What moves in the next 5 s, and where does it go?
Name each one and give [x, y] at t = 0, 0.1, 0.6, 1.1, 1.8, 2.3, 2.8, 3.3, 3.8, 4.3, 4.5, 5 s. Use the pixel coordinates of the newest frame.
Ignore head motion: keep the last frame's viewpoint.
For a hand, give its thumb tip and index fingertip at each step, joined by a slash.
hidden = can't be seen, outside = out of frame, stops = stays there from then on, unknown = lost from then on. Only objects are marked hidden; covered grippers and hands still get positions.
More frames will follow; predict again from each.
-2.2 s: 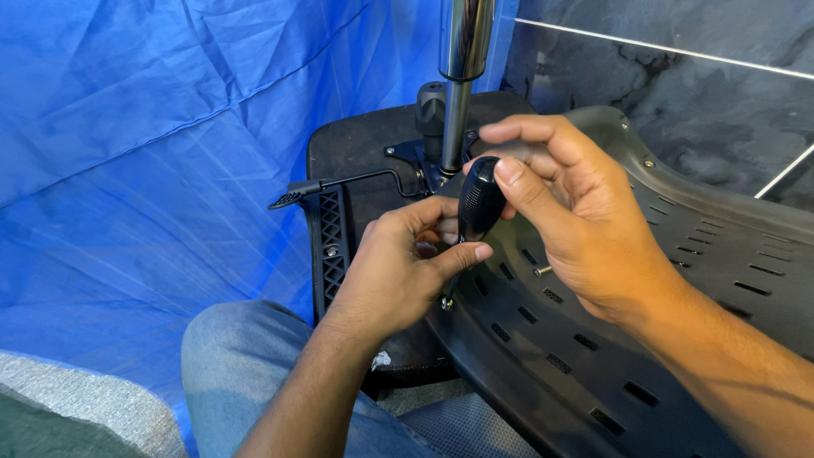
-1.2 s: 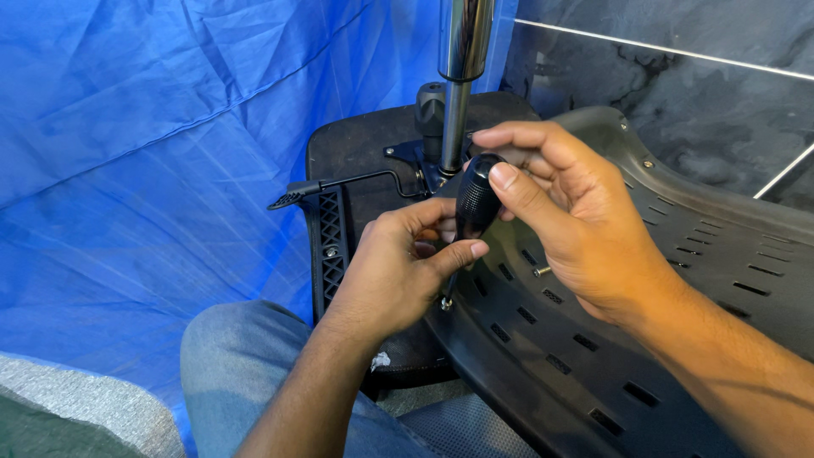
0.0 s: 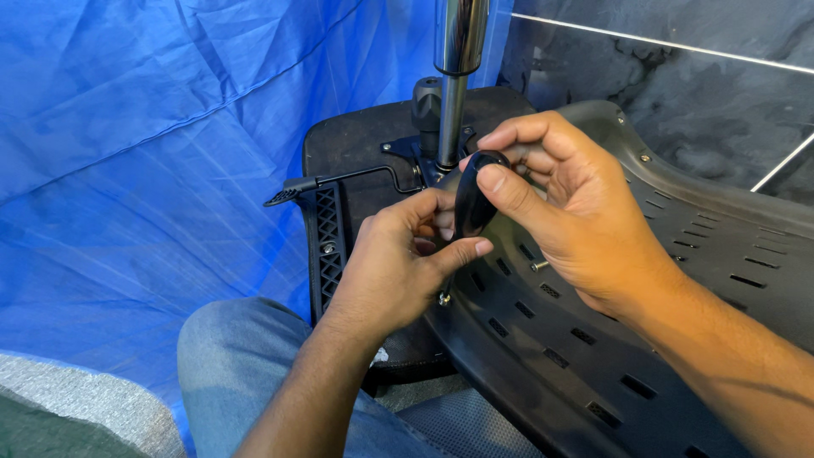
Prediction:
left hand: [486, 247]/[474, 216] [486, 249]/[474, 218] [483, 244]/[478, 207] [486, 247]/[477, 201] [485, 250]/[465, 230] [481, 243]/[476, 212] [481, 242]/[468, 193] [487, 242]/[458, 213] [478, 241]/[473, 197] [483, 247]/[467, 202] [478, 243]/[476, 203] [486, 247]/[466, 221]
right hand: [486, 179]/[482, 147] [492, 176]/[481, 149] [488, 176]/[472, 144] [489, 178]/[482, 147] [481, 181]/[474, 147] [491, 177]/[468, 142] [494, 176]/[477, 145] [491, 174]/[482, 143] [496, 171]/[480, 138] [493, 174]/[473, 145] [497, 169]/[468, 144] [501, 170]/[480, 146]

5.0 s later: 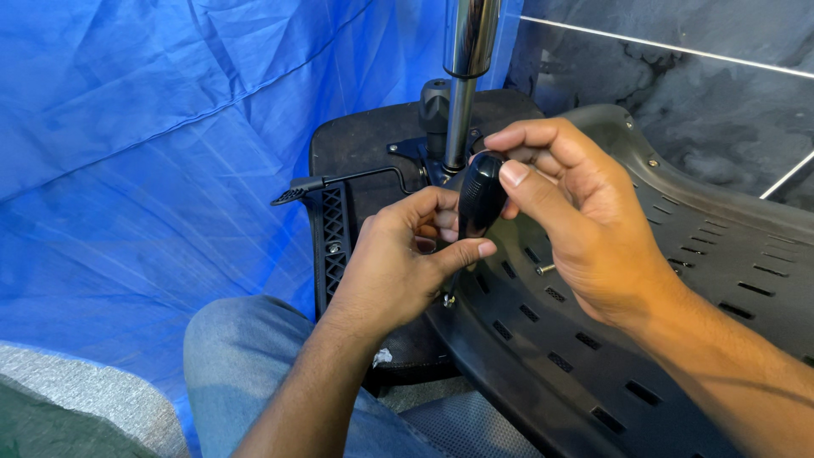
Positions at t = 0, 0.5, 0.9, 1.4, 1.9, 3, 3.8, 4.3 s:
left hand: [493, 250]/[473, 223] [493, 254]/[491, 212] [494, 253]/[477, 223] [497, 249]/[490, 209] [496, 254]/[478, 228] [492, 252]/[489, 214] [488, 253]/[482, 229] [496, 257]/[478, 234]
right hand: [509, 173]/[490, 149] [505, 181]/[479, 158] [504, 175]/[485, 152] [503, 182]/[479, 158] [496, 188]/[485, 158] [505, 182]/[482, 157] [500, 185]/[477, 159] [493, 190]/[480, 159]

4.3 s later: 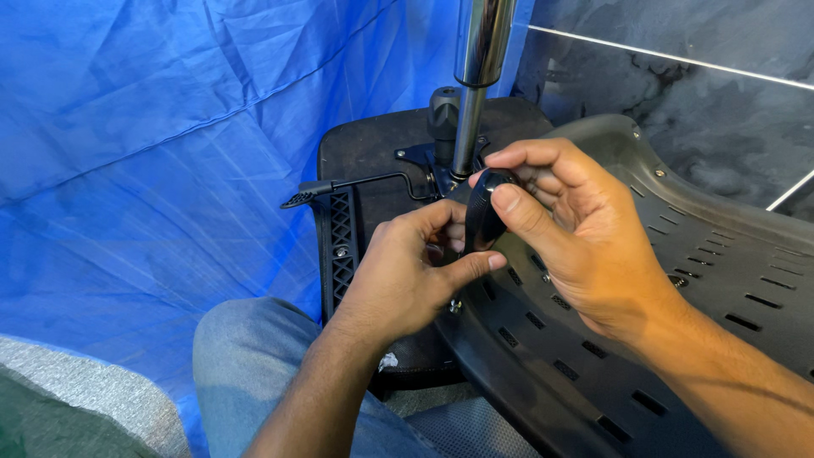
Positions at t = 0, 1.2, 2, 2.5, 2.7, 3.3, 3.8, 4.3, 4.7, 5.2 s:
left hand: [504, 264]/[486, 240] [503, 256]/[492, 228] [501, 256]/[492, 225] [502, 258]/[490, 228] [496, 257]/[492, 222] [499, 264]/[491, 225] [498, 257]/[484, 227] [490, 259]/[476, 232] [496, 257]/[469, 234] [490, 259]/[490, 225]

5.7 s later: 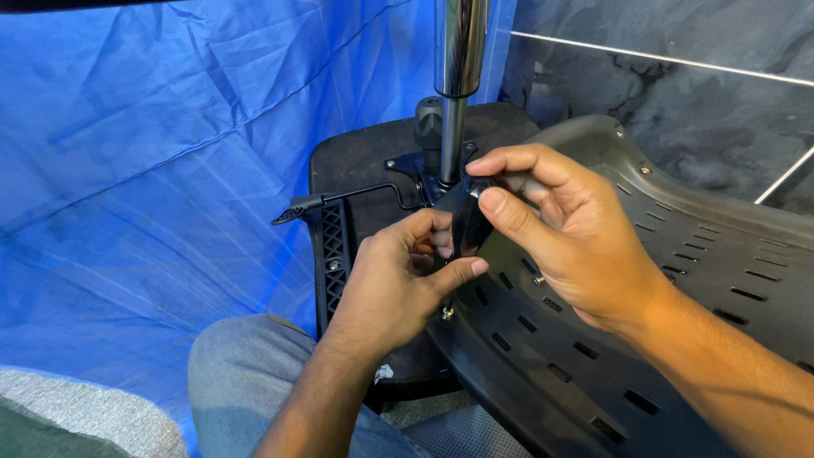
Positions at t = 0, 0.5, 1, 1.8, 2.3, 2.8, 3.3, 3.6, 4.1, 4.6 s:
left hand: [483, 269]/[460, 248] [482, 268]/[468, 245] [481, 266]/[477, 224] [480, 264]/[474, 231] [483, 262]/[462, 245] [477, 258]/[471, 232] [472, 258]/[470, 229] stops
right hand: [489, 204]/[472, 175] [502, 189]/[473, 166] [498, 185]/[480, 175] [489, 191]/[469, 160] [489, 191]/[471, 172] [486, 191]/[468, 161] [498, 181]/[470, 163] [486, 196]/[468, 167] stops

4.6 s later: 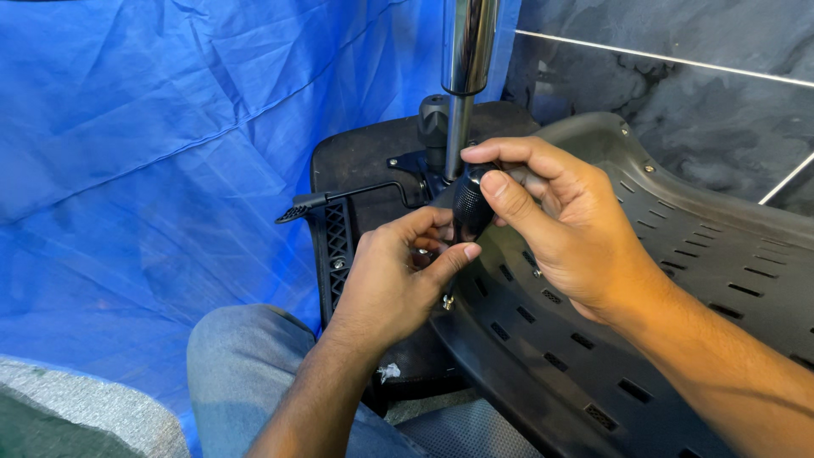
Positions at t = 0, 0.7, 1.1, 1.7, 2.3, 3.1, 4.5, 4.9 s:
left hand: [476, 251]/[469, 225] [473, 250]/[469, 226] [468, 242]/[468, 207] [478, 248]/[473, 207] [486, 243]/[480, 206] [479, 242]/[479, 208] [489, 246]/[486, 210] [488, 248]/[480, 216]
right hand: [488, 185]/[463, 162] [488, 180]/[464, 157] [504, 167]/[484, 144] [497, 178]/[472, 156] [500, 174]/[478, 155] [494, 185]/[482, 156] [505, 177]/[479, 159] [488, 191]/[473, 158]

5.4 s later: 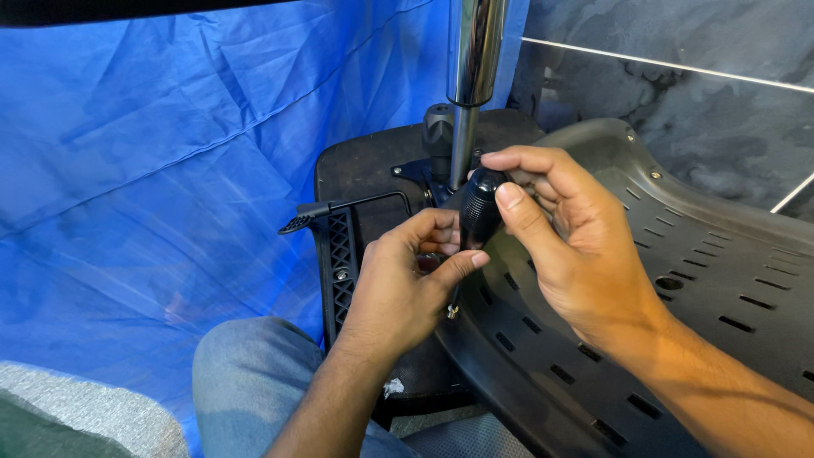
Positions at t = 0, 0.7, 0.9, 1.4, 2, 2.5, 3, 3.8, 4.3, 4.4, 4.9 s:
left hand: [487, 257]/[476, 230] [486, 258]/[478, 226] [488, 258]/[475, 229] [478, 255]/[472, 213] [488, 259]/[473, 230] [485, 258]/[475, 219] [493, 261]/[481, 222] [494, 263]/[470, 245] [487, 263]/[478, 234] [493, 261]/[479, 234] [490, 260]/[485, 216]

